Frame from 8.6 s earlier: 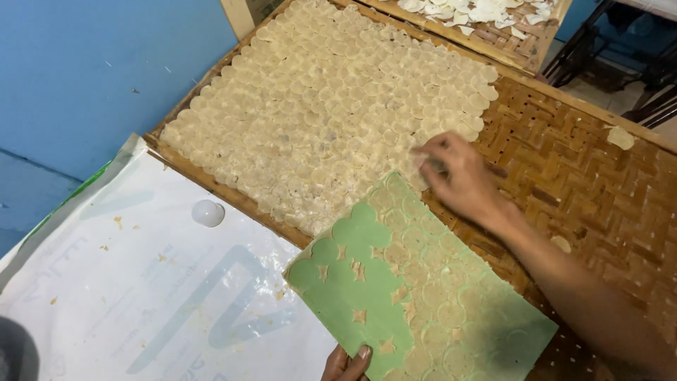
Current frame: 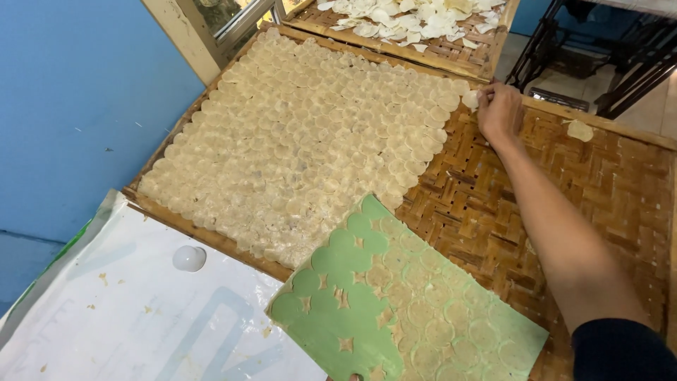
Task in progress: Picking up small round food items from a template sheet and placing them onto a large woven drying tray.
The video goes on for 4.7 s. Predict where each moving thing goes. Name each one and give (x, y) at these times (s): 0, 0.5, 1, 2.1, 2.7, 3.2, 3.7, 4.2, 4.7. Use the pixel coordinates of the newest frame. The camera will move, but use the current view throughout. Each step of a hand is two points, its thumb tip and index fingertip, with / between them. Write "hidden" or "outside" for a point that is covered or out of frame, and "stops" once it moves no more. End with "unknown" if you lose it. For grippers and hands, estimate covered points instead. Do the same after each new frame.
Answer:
round beige cracker: hidden hidden hidden (387, 263) (436, 173) (461, 99) (467, 99) stops
right hand: (481, 96)/(483, 96) (485, 92)/(483, 89) (406, 240)/(399, 234) (396, 273)/(396, 264) (447, 169)/(441, 163) (469, 97)/(471, 94) (474, 108)/(476, 93) (398, 239)/(394, 231) (397, 229)/(399, 228)

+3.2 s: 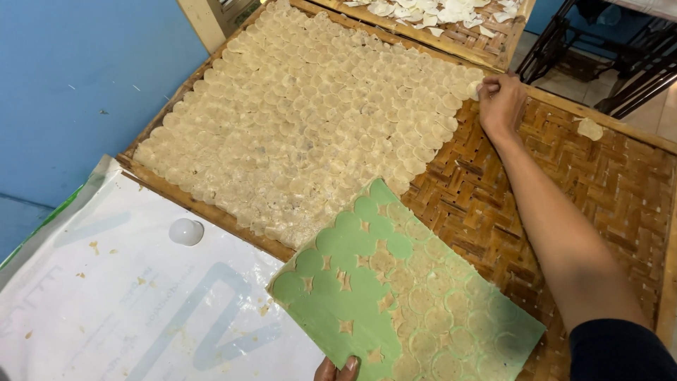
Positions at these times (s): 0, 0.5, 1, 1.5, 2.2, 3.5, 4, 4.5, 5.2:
round beige cracker: hidden hidden hidden hidden hidden (461, 124) (473, 99) stops
right hand: (483, 87)/(486, 84) (489, 98)/(492, 83) (408, 222)/(404, 215) (406, 213)/(408, 213) (398, 218)/(403, 212) (465, 120)/(467, 115) (475, 96)/(479, 93) (484, 108)/(488, 88) (432, 242)/(428, 233)

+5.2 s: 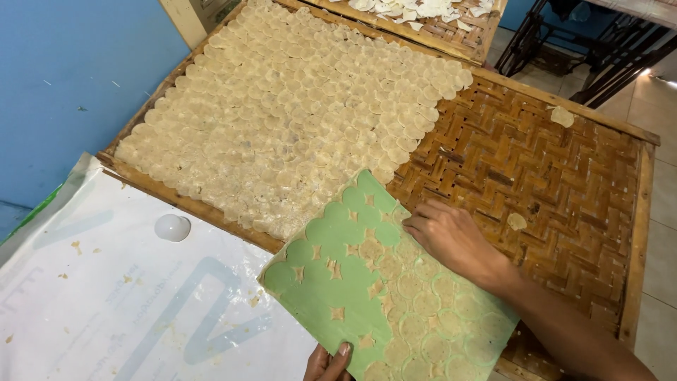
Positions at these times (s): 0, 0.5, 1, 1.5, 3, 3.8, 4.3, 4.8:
round beige cracker: hidden hidden (404, 227) (427, 169) hidden hidden hidden hidden
round beige cracker: hidden hidden hidden hidden hidden (420, 220) (437, 133) (439, 110)
right hand: (411, 230)/(407, 222) (408, 229)/(410, 222) (404, 228)/(409, 220) (440, 167)/(436, 161) (431, 231)/(418, 223) (432, 216)/(427, 211) (445, 128)/(445, 126) (445, 108)/(442, 100)

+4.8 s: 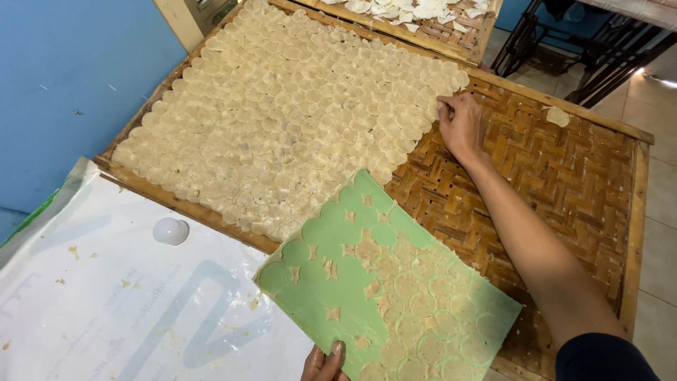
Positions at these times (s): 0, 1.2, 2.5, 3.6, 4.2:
green template sheet: (384, 287) (367, 283) stops
round beige cracker: hidden hidden (393, 191) (430, 127) (430, 127)
right hand: (441, 107)/(438, 100) (425, 141)/(424, 132) (406, 195)/(405, 187) (393, 201)/(385, 195) (373, 262)/(375, 257)

